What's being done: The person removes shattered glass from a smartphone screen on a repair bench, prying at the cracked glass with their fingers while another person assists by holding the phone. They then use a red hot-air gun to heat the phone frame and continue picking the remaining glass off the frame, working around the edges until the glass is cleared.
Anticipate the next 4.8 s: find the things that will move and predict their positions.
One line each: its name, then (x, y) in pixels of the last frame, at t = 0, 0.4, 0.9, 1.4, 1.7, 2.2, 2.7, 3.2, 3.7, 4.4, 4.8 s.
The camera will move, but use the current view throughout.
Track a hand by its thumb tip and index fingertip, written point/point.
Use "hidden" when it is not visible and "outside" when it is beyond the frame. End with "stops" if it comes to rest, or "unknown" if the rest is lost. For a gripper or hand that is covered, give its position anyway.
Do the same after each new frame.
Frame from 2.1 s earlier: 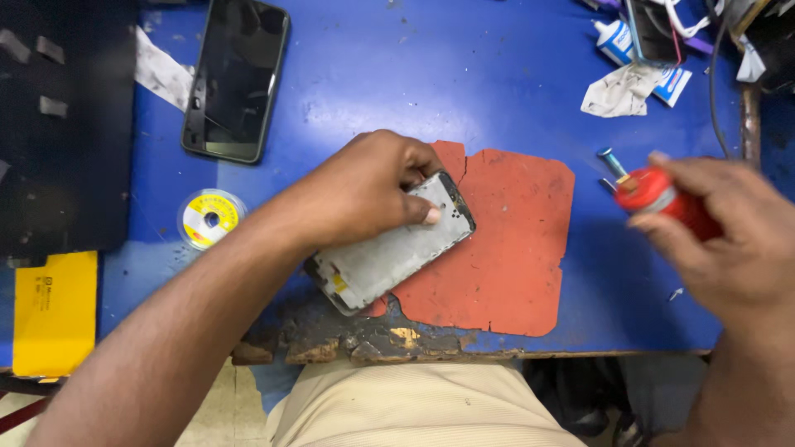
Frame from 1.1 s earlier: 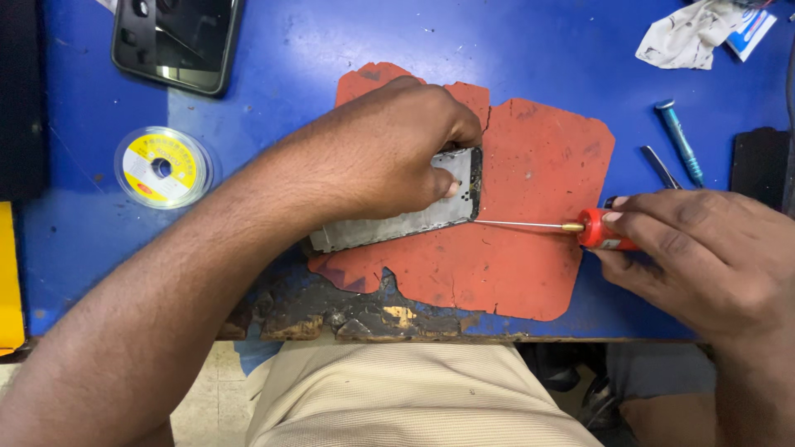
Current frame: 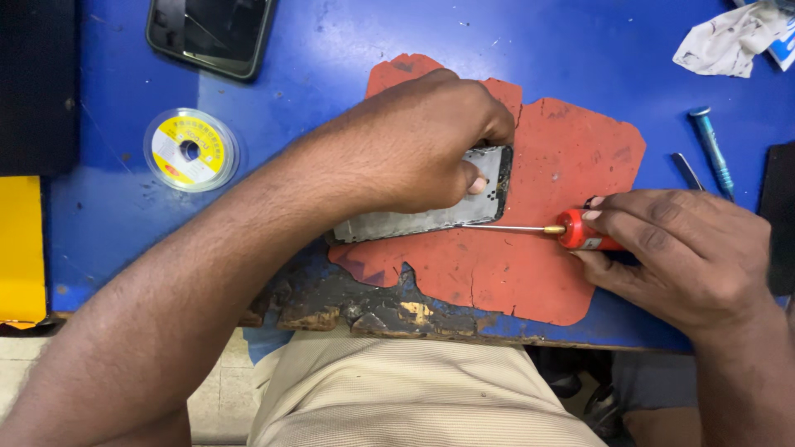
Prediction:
gray smartphone frame with black edges: (420, 216) (426, 214) (436, 214) (440, 212) (445, 209) (451, 199) (457, 187) (462, 184) (465, 182) (456, 149) (450, 112)
red rotary tool with thin metal rod: (593, 231) (580, 232) (576, 232) (565, 231) (556, 230) (542, 228) (521, 230) (514, 231) (508, 232) (520, 239) (538, 240)
left hand: (480, 191)/(502, 149) (480, 189)/(504, 150) (489, 185)/(523, 138) (495, 183)/(521, 140) (496, 178)/(526, 140) (500, 181)/(511, 148) (509, 178)/(515, 140) (516, 178)/(525, 136) (513, 173)/(520, 135) (522, 105)/(525, 64) (501, 50)/(493, 20)
right hand: (579, 231)/(604, 216) (571, 233)/(596, 218) (570, 229)/(589, 214) (561, 227)/(579, 217) (552, 225)/(571, 215) (535, 228)/(551, 214) (517, 232)/(532, 217) (509, 236)/(523, 216) (502, 242)/(515, 217) (511, 248)/(531, 226) (528, 245)/(551, 228)

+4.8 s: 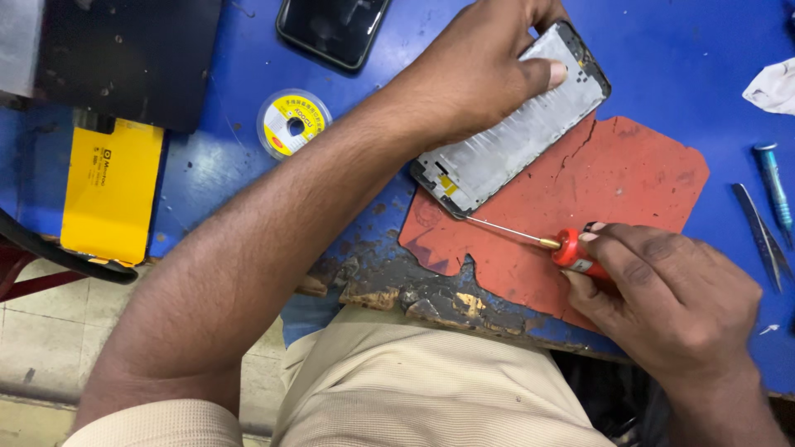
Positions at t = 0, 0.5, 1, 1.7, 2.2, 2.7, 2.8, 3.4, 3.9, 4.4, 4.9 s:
gray smartphone frame with black edges: (512, 124) (509, 104) (518, 98) (516, 93) (515, 88) (507, 77) (503, 72) (424, 37) (373, 89) (361, 94) (361, 99)
red rotary tool with thin metal rod: (585, 255) (603, 257) (601, 257) (587, 248) (584, 243) (581, 238) (580, 238) (565, 252) (547, 264) (543, 261) (539, 257)
left hand: (570, 71)/(566, 43) (542, 28)/(530, 36) (547, 6)/(531, 30) (538, 7)/(515, 44) outside/(530, 38) outside outside outside (171, 44)/outside (177, 74)/(269, 8) (182, 87)/(268, 17)
right hand: (573, 259)/(600, 244) (590, 260)/(624, 240) (590, 259)/(624, 236) (571, 246)/(609, 229) unknown

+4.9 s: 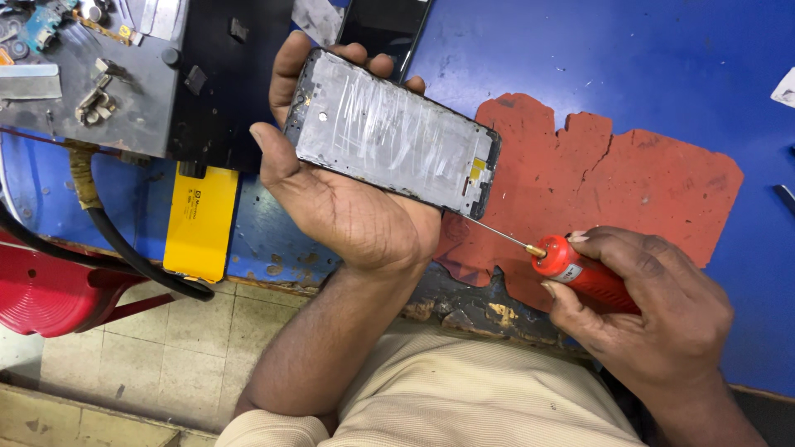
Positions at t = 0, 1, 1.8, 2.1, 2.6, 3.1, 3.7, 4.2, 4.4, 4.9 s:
gray smartphone frame with black edges: (393, 134) (405, 144) (401, 149) (404, 150) (391, 149) (391, 154) (395, 161) (384, 157) (390, 152) (412, 155)
red rotary tool with thin metal rod: (573, 268) (558, 262) (547, 257) (541, 255) (546, 257) (538, 259) (523, 263) (540, 268) (526, 278) (529, 273)
left hand: (251, 138)/(316, 76) (267, 144)/(327, 74) (269, 160)/(324, 83) (275, 165)/(328, 86) (269, 182)/(312, 103) (295, 214)/(313, 124) (306, 223)/(318, 132) (264, 199)/(313, 127) (269, 193)/(318, 122) (261, 177)/(341, 100)
right hand: (555, 279)/(590, 242) (538, 271)/(572, 234) (527, 268)/(561, 228) (520, 269)/(555, 227) (522, 272)/(558, 228) (515, 273)/(550, 229) (501, 278)/(532, 230) (519, 282)/(549, 236) (505, 296)/(536, 248) (507, 285)/(539, 244)

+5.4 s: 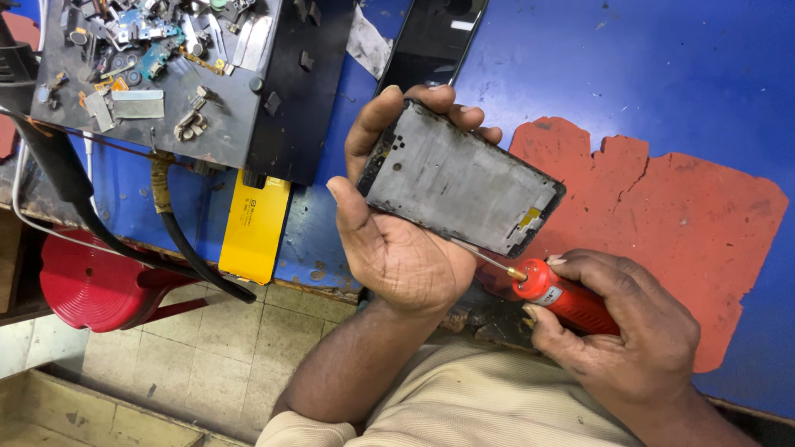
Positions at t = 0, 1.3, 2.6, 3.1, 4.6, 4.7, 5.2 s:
gray smartphone frame with black edges: (461, 179) (480, 196) (476, 192) (466, 197) (503, 282) stops
red rotary tool with thin metal rod: (556, 293) (537, 291) (519, 299) (563, 285) (670, 239) (669, 238) (679, 240)
left hand: (327, 186)/(403, 134) (355, 217)/(443, 151) (378, 239)/(431, 158) (346, 215)/(424, 134) (465, 173)/(549, 217) (465, 174)/(550, 211) (460, 171)/(554, 203)
right hand: (534, 305)/(569, 264) (513, 302)/(547, 259) (512, 322)/(513, 264) (557, 306)/(570, 249) (655, 247)/(692, 219) (657, 247)/(690, 220) (661, 247)/(700, 219)

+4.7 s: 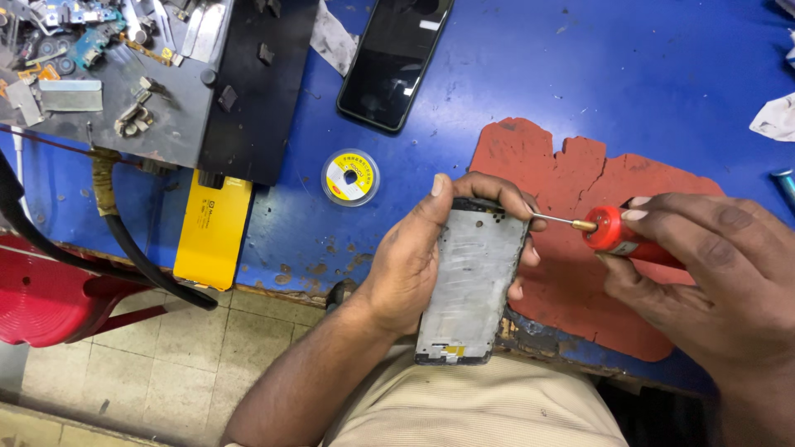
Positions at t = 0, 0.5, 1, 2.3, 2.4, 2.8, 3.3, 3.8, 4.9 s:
gray smartphone frame with black edges: (472, 282) (468, 280) (471, 284) (469, 287) (469, 287) (470, 288) (467, 286) (470, 288) (456, 263)
red rotary tool with thin metal rod: (625, 235) (634, 236) (634, 243) (647, 251) (647, 251) (646, 250) (661, 250) (657, 254) (689, 236)
left hand: (432, 173)/(515, 210) (427, 171)/(519, 202) (436, 177)/(528, 206) (432, 176)/(522, 208) (432, 176)/(522, 208) (432, 175)/(523, 208) (426, 176)/(522, 179) (433, 179)/(524, 207) (549, 243)/(534, 252)
right hand: (614, 243)/(643, 218) (618, 243)/(652, 216) (618, 250)/(655, 225) (627, 258)/(667, 233) (628, 259)/(666, 232) (621, 257)/(666, 231) (633, 254)/(685, 224) (638, 259)/(678, 232) (693, 243)/(697, 232)

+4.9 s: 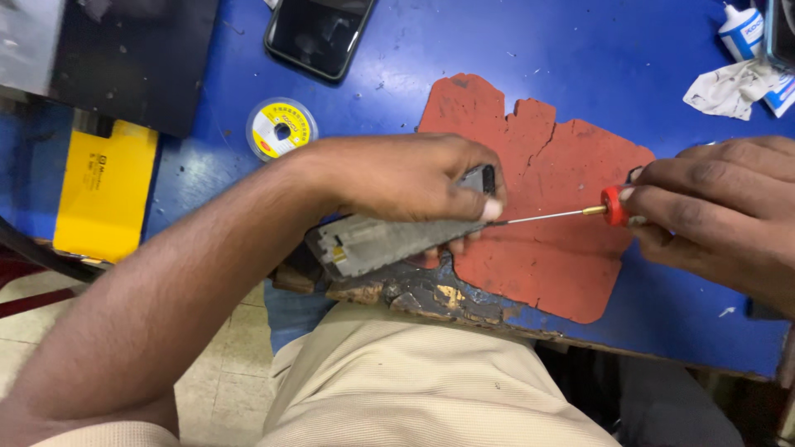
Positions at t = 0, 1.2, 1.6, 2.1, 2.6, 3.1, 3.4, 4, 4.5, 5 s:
gray smartphone frame with black edges: (404, 232) (491, 201) stops
red rotary tool with thin metal rod: (624, 205) (638, 228) (628, 227) (638, 230) (622, 229) (611, 237) (605, 240) (622, 241) (599, 240) (582, 235)
left hand: (497, 211)/(482, 221) (498, 193)/(489, 158) (501, 189)/(509, 133) (501, 190)/(508, 136) (496, 188)/(495, 142) (490, 181)/(511, 123) stops
right hand: (626, 212)/(631, 200) (639, 238)/(655, 220) (622, 235)/(635, 213) (626, 235)/(645, 213) (612, 232)/(635, 209) (603, 236)/(625, 220) (601, 237)/(619, 225) (610, 243)/(637, 225) (597, 241)/(613, 227) (587, 238)/(600, 224)

